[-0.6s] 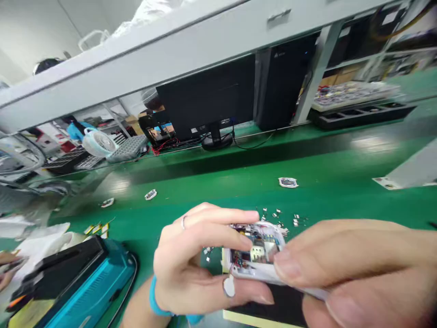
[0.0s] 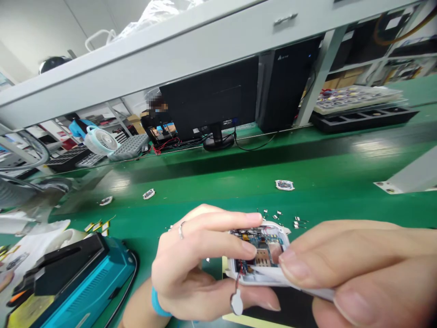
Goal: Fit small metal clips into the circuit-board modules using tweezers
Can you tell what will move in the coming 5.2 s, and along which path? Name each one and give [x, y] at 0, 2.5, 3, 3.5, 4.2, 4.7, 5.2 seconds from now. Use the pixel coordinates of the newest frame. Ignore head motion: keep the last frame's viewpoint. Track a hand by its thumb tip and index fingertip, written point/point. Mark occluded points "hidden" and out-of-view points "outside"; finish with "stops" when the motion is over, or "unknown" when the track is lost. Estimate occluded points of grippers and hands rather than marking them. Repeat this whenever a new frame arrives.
white-cased circuit-board module: [258, 252] [206, 174] [204, 179] [201, 184] stops
white-cased circuit-board module: [285, 185] [285, 185] [285, 185] [341, 179] [267, 205] [274, 215] [269, 218]
left hand: [281, 311]/[254, 250] [210, 177]/[205, 176] [226, 181]/[225, 175] [271, 185]/[270, 178] [266, 221]/[269, 171] [276, 235]/[280, 216] [275, 238]/[269, 241]

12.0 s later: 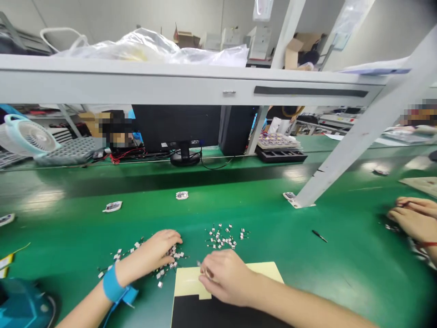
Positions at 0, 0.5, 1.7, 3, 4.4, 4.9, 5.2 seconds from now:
metal tweezers with white tips: [203, 269] [199, 288] outside [205, 297] [223, 242] [221, 245] [222, 246]
small metal part with wires: hidden hidden hidden [203, 266] [206, 253] stops
left hand: [171, 255]/[183, 245] [175, 248]/[176, 254] [209, 262]/[214, 263] [208, 266]/[210, 264] [205, 257]/[206, 249] [203, 259]/[202, 252] [205, 259]/[203, 254]
right hand: [201, 279]/[204, 275] [199, 290]/[202, 282] [199, 314]/[198, 300] [208, 296]/[204, 289] [208, 249]/[210, 257] stops

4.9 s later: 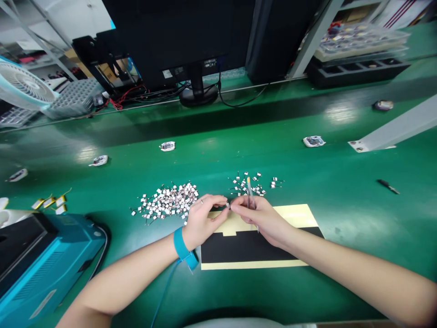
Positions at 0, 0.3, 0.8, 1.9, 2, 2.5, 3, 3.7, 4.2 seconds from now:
metal tweezers with white tips: [251, 198] [252, 199] [252, 200] [260, 192] [256, 192] [230, 243] [225, 248] [225, 240] [250, 197]
small metal part with wires: [228, 206] [229, 207] [230, 209] [238, 203] [241, 195] hidden hidden hidden hidden
small metal part with wires: hidden hidden hidden hidden [210, 199] [219, 203] [228, 207] stops
left hand: [227, 209]/[227, 203] [229, 210]/[228, 206] [230, 212]/[227, 212] [217, 201]/[219, 195] [209, 197]/[212, 190] [210, 200]/[218, 202] [223, 207]/[230, 214] [229, 210]/[235, 206] [228, 210]/[229, 209]
right hand: [231, 205]/[234, 210] [231, 204]/[234, 210] [231, 207]/[234, 211] [237, 202]/[243, 202] [241, 197]/[246, 200] [230, 249]/[224, 233] [231, 248]/[224, 234] [224, 243]/[226, 235] [231, 208]/[235, 210]

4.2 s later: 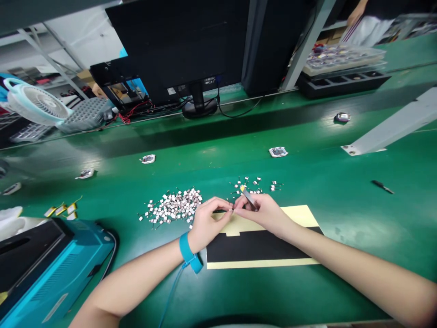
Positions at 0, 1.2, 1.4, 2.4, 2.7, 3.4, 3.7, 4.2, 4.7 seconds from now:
metal tweezers with white tips: [251, 199] [245, 198] [245, 199] [251, 203] [236, 240] [229, 247] [228, 246] [230, 239] [247, 198]
small metal part with wires: hidden hidden hidden hidden hidden [222, 206] [220, 225] [220, 225] [227, 205]
left hand: [231, 212]/[232, 211] [231, 214]/[231, 201] [232, 214]/[230, 200] [213, 209]/[224, 207] [216, 208]/[221, 213] [220, 209]/[229, 203] [221, 208]/[228, 198] [224, 205]/[229, 203] [227, 208]/[229, 201]
right hand: [234, 209]/[237, 213] [228, 210]/[234, 215] [228, 210]/[237, 216] [243, 203]/[244, 205] [236, 241]/[230, 235] [232, 250]/[228, 236] [230, 248]/[227, 235] [229, 240]/[231, 237] [233, 208]/[234, 212]

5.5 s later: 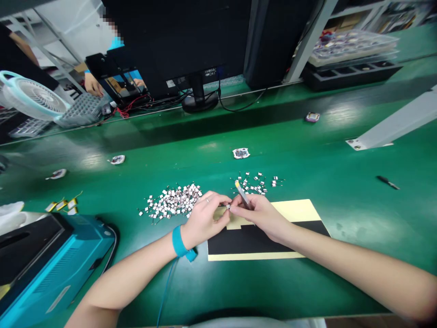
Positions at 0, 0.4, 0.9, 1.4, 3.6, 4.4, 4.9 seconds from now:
left hand: [228, 209]/[231, 204] [227, 210]/[231, 204] [230, 214]/[233, 208] [229, 211]/[230, 206] [229, 214]/[236, 210] [229, 211]/[237, 204] [225, 205]/[229, 195]

